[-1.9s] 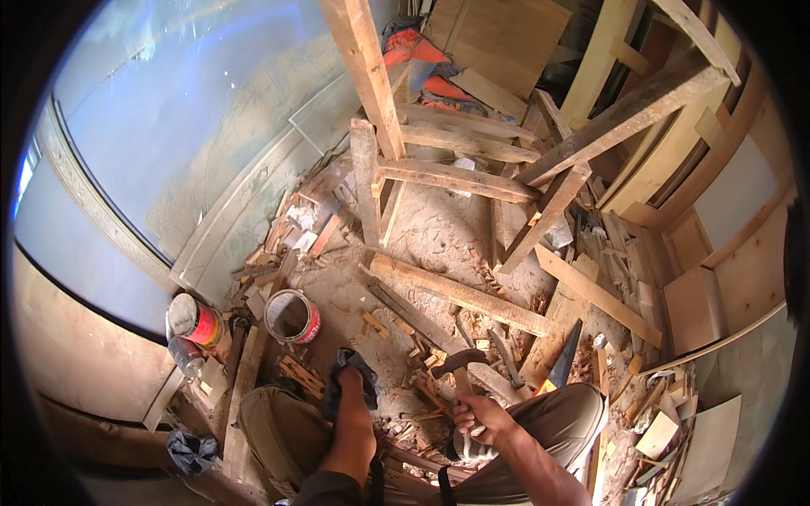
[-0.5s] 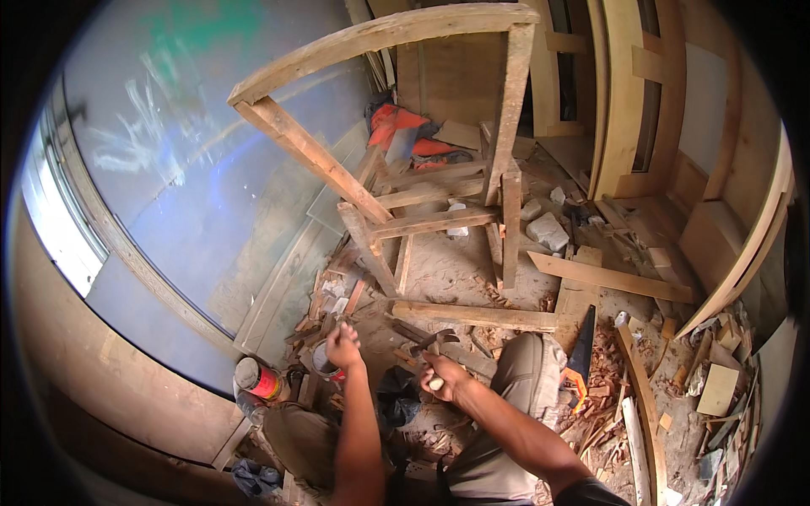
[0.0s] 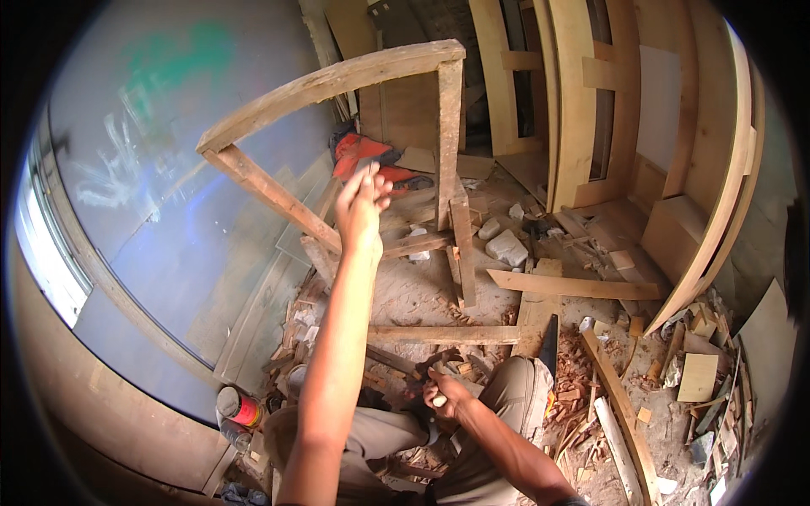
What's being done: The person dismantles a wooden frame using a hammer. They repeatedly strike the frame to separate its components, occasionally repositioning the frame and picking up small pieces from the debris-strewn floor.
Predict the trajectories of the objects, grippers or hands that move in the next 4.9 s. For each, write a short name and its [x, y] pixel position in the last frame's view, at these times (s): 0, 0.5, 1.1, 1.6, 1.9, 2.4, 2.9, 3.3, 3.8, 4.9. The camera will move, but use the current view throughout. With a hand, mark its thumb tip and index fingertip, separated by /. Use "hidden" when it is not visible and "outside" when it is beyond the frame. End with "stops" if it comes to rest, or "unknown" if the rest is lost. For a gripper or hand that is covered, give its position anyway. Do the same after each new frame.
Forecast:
claw hammer with wooden handle: [434, 377] [494, 376] [506, 349] [514, 29] [477, 4] outside outside outside [480, 18] outside
wooden frame: [386, 209] [386, 209] [386, 209] [386, 209] [386, 209] [386, 209] [386, 209] [386, 209] [386, 209] [403, 188]
metal nail: hidden [440, 23] [452, 28] [449, 32] [448, 34] stops
left hand: [369, 173]/[373, 166] [444, 29]/[441, 29] [459, 35]/[455, 36] [460, 39]/[458, 36] [462, 38]/[460, 37] [463, 39]/[458, 37] [464, 40]/[459, 38] [462, 39]/[458, 38] [461, 41]/[458, 40] [417, 44]/[401, 55]
right hand: [429, 368]/[429, 376] [493, 372]/[491, 381] [498, 349]/[494, 370] [519, 51]/[529, 88] [487, 17]/[511, 49] [490, 6]/[517, 34] [486, 10]/[518, 40] [489, 8]/[518, 39] [481, 26]/[513, 51] outside

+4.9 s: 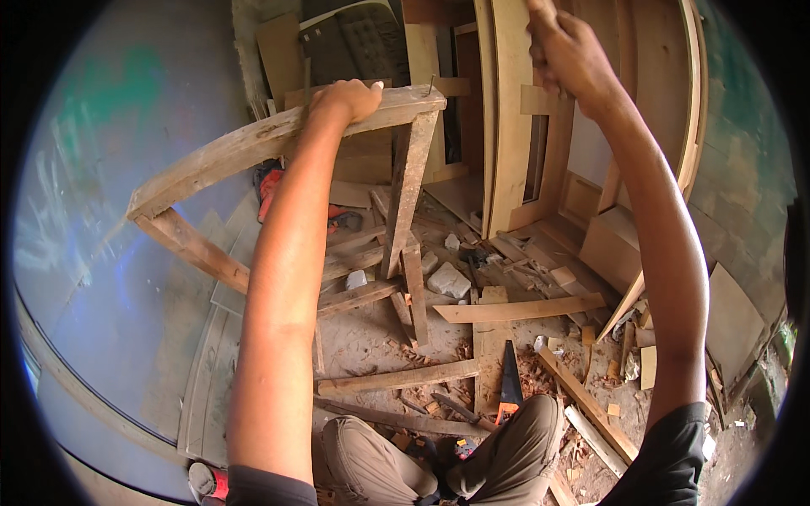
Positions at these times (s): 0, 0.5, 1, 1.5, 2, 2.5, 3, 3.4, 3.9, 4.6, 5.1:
claw hammer with wooden handle: [540, 8] [538, 6] [493, 12] [503, 32] [493, 71] [478, 82] [473, 91] [546, 20] [546, 15] [466, 24] [470, 74]
wooden frame: [348, 238] [352, 235] [358, 231] [355, 232] [351, 233] [352, 237] [351, 237] [361, 229] [364, 228] [354, 226] [352, 231]
left hand: [380, 83]/[356, 93] [378, 84]/[359, 93] [377, 86]/[360, 95] [375, 86]/[360, 94] [377, 85]/[363, 93] [377, 90]/[364, 97] [377, 89]/[371, 95] [381, 90]/[379, 93] stops
right hand: [528, 4]/[533, 42] [526, 2]/[530, 37] [496, 32]/[508, 68] [508, 45]/[520, 83] [499, 82]/[513, 118] [487, 94]/[503, 126] [486, 92]/[508, 125] [502, 48]/[512, 75] [502, 37]/[514, 67] [464, 45]/[479, 77] [472, 82]/[494, 113]

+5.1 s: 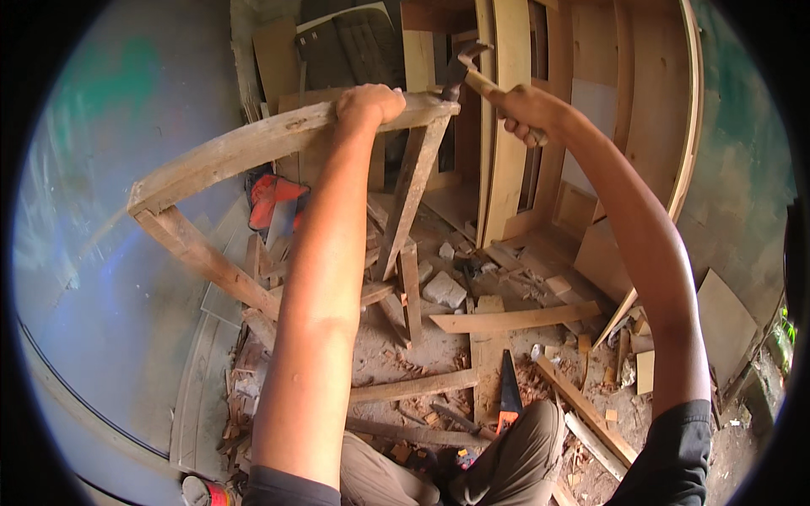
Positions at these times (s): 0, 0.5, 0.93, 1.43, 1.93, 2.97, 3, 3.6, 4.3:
claw hammer with wooden handle: [481, 83] [487, 331] [473, 397] [421, 398] [423, 434] [407, 464] stops
wooden frame: [354, 240] [348, 247] [361, 234] [327, 372] stops
left hand: [395, 92]/[382, 99] [366, 120]/[366, 103] [370, 121]/[376, 83] [401, 167]/[400, 123] [336, 483]/[331, 487] [360, 485]/[352, 484] [359, 483]/[351, 482] [338, 470]/[342, 470] [353, 473]/[345, 470]
right hand: [483, 92]/[502, 124] [489, 339]/[483, 359] [469, 396]/[469, 406] [418, 389]/[418, 395] [413, 429]/[417, 433] [407, 465]/[414, 474] stops

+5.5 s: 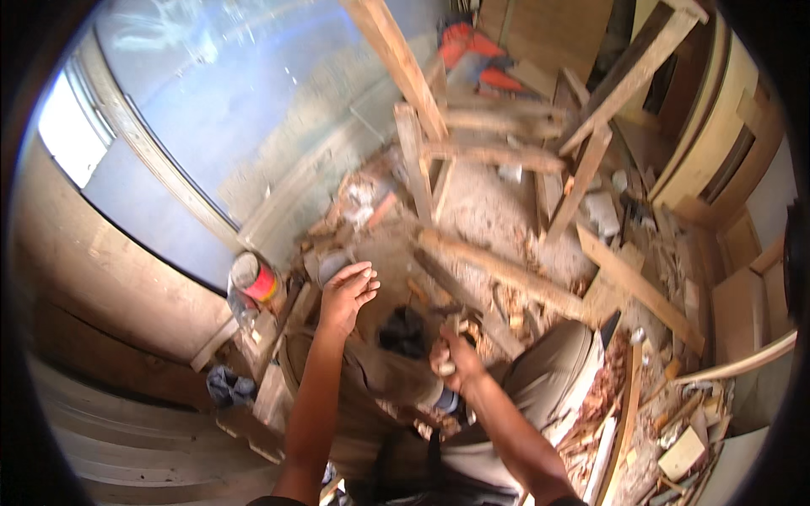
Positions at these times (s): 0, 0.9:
claw hammer with wooden handle: [451, 331] [532, 266]
left hand: [367, 271]/[369, 264] outside
right hand: [443, 325]/[446, 339] [512, 284]/[519, 291]

